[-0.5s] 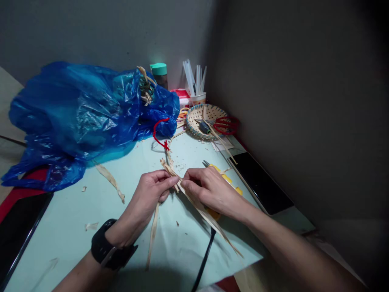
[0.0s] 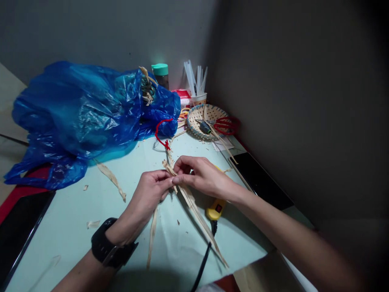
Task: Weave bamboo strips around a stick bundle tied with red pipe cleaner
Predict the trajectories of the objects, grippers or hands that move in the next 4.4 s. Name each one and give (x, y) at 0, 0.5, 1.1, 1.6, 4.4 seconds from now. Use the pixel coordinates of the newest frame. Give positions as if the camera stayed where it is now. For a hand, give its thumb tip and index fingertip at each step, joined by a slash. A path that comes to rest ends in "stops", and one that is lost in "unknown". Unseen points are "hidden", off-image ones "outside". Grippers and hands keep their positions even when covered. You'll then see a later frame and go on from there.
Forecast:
long pale bamboo strip: (194, 211) (185, 212) (186, 216) (199, 218) (253, 116)
left hand: (182, 178)/(176, 184) (182, 178)/(181, 184) (182, 183)/(183, 187) (184, 179)/(183, 180) (181, 181)/(181, 184)
right hand: (175, 180)/(178, 177) (179, 172)/(179, 173) (180, 165)/(180, 167) (183, 173)/(184, 174) (207, 110)/(199, 115)

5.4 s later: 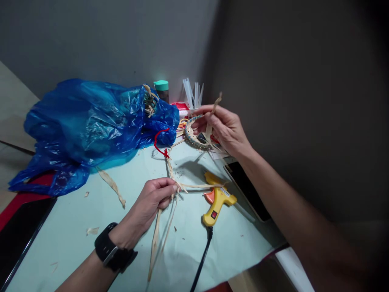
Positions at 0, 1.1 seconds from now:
long pale bamboo strip: (210, 128) (245, 158)
right hand: (206, 113)/(192, 112) (205, 153)/(209, 148)

